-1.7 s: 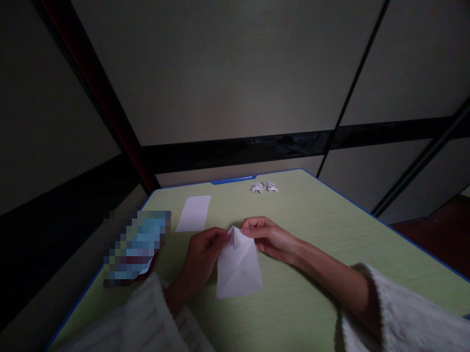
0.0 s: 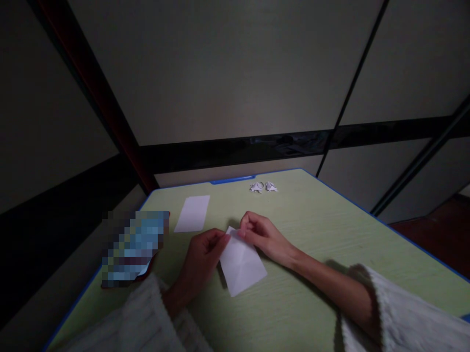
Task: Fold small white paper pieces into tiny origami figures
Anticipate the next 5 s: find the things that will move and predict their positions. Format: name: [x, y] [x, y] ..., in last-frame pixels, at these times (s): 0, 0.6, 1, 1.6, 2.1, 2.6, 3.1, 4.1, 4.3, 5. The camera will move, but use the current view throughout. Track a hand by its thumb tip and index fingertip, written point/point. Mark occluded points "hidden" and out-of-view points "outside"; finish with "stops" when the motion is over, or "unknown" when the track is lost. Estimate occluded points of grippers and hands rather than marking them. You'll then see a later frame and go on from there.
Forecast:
white folded origami paper: [241, 262] [242, 276] [245, 268] [240, 243] [235, 233] [233, 226] [235, 237] [238, 245] stops
left hand: [232, 237]/[229, 246] [232, 239]/[227, 252] [237, 242]/[228, 249] [230, 233]/[225, 243] [230, 235]/[228, 254] [225, 231]/[225, 222] [227, 233]/[231, 228] [233, 239]/[233, 233] [231, 239]/[232, 233] [234, 235]/[234, 241]
right hand: [237, 232]/[243, 234] [231, 251]/[239, 237] [233, 240]/[240, 234] [238, 237]/[243, 224] [243, 224]/[247, 207] [231, 245]/[237, 239] [231, 244]/[237, 239] [234, 236]/[237, 231] [240, 236]/[232, 231] [243, 241]/[233, 239]

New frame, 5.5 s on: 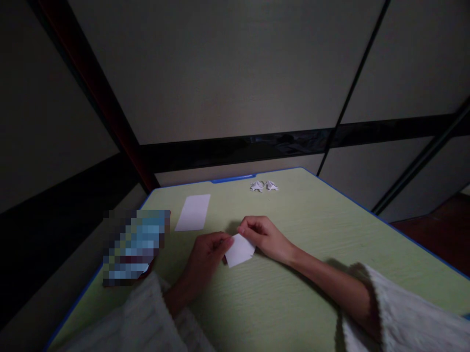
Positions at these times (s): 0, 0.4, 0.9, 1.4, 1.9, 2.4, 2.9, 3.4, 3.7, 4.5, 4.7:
white folded origami paper: [239, 249] [241, 250] [239, 254] [231, 240] [234, 244] [238, 245] [239, 250] [238, 257] [237, 260] [235, 250] [234, 249]
left hand: [236, 240]/[237, 250] [238, 239]/[236, 251] [233, 238]/[227, 251] [225, 227]/[229, 235] [229, 232]/[230, 241] [234, 237]/[236, 247] [235, 239]/[235, 248] [236, 240]/[234, 252] [236, 241]/[234, 253] [232, 234]/[231, 245] [229, 233]/[230, 243]
right hand: [238, 228]/[244, 238] [241, 226]/[246, 237] [244, 233]/[245, 239] [242, 238]/[234, 223] [240, 237]/[234, 228] [251, 235]/[245, 236] [247, 241]/[248, 242] [239, 245]/[246, 240] [235, 244]/[246, 251] [235, 240]/[251, 257] [236, 241]/[252, 256]

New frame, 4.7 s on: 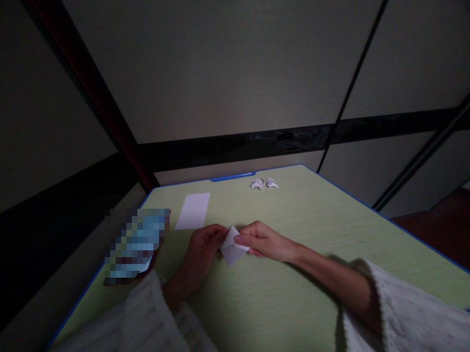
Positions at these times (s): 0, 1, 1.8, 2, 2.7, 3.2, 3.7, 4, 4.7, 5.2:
white folded origami paper: [234, 246] [237, 253] [239, 260] [239, 259] [234, 241] [228, 235] [228, 236] [226, 239] [229, 245] [226, 248]
left hand: [229, 231]/[230, 241] [234, 236]/[232, 247] [239, 242]/[233, 254] [240, 242]/[234, 251] [233, 234]/[231, 238] [228, 228]/[227, 233] [228, 229]/[229, 231] [228, 230]/[229, 232] [231, 232]/[230, 245] [229, 232]/[229, 243]
right hand: [235, 239]/[252, 254] [241, 234]/[246, 246] [239, 240]/[251, 254] [236, 239]/[249, 252] [233, 239]/[238, 242] [237, 230]/[238, 228] [239, 228]/[238, 234] [238, 236]/[239, 241] [233, 235]/[239, 249] [229, 241]/[237, 253]

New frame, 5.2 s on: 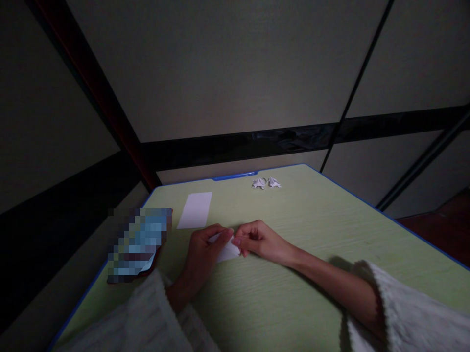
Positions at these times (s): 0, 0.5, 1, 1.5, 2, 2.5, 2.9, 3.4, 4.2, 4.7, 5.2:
white folded origami paper: [228, 247] [228, 248] [229, 247] [234, 247] [235, 234] [231, 234] [228, 234] [229, 239] [230, 241] stops
left hand: [231, 231]/[231, 243] [228, 230]/[226, 245] [233, 235]/[232, 245] [232, 230]/[223, 247] [228, 226]/[221, 246] [232, 228]/[231, 241] [229, 224]/[229, 239] [232, 228]/[231, 240] [235, 232]/[232, 244] stops
right hand: [231, 241]/[239, 252] [230, 245]/[241, 248] [232, 245]/[244, 251] [234, 233]/[247, 245] [238, 222]/[251, 237] [235, 235]/[245, 240] [235, 241]/[238, 240] [236, 243]/[235, 240] [237, 249]/[237, 245] [239, 245]/[235, 245] [240, 244]/[239, 236]

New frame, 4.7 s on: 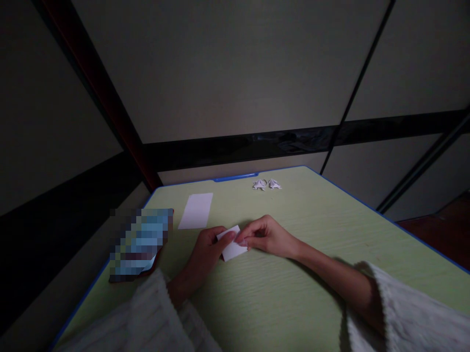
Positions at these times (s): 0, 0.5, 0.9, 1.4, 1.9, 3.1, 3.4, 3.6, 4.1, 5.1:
white folded origami paper: [232, 243] [233, 243] [233, 243] [236, 242] [237, 244] [232, 243] [232, 244] [232, 245] [237, 256] [238, 251]
left hand: [237, 233]/[234, 246] [238, 233]/[232, 247] [237, 233]/[233, 247] [240, 236]/[236, 249] [239, 241]/[237, 248] [237, 235]/[235, 247] [237, 239]/[235, 246] [237, 240]/[235, 248] [242, 246]/[242, 253] [244, 246]/[240, 255]
right hand: [240, 246]/[236, 245] [240, 245]/[240, 236] [241, 242]/[241, 240] [239, 234]/[243, 236] [240, 234]/[243, 236] [234, 233]/[240, 235] [236, 232]/[243, 244] [236, 232]/[243, 245] [234, 234]/[248, 246] [235, 236]/[248, 248]

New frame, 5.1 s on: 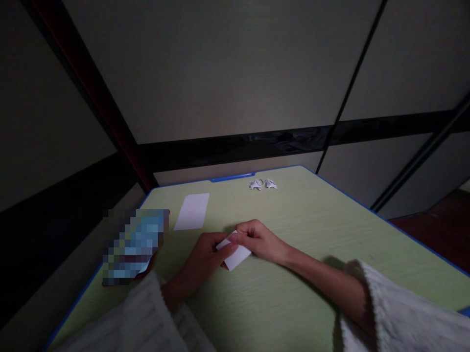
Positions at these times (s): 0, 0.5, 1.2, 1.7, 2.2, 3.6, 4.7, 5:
white folded origami paper: [234, 251] [233, 231] [237, 229] [238, 236] [236, 239] [237, 243] [235, 248] [232, 246]
left hand: [240, 246]/[236, 255] [230, 231]/[226, 221] [231, 238]/[232, 224] [234, 240]/[237, 238] [231, 236]/[226, 238] [237, 237]/[229, 247] [236, 241]/[227, 255] [230, 233]/[224, 247]
right hand: [230, 237]/[243, 249] [235, 221]/[243, 233] [237, 221]/[241, 229] [235, 229]/[239, 236] [233, 233]/[239, 238] [230, 242]/[239, 246] [231, 246]/[237, 249] [231, 256]/[236, 250]

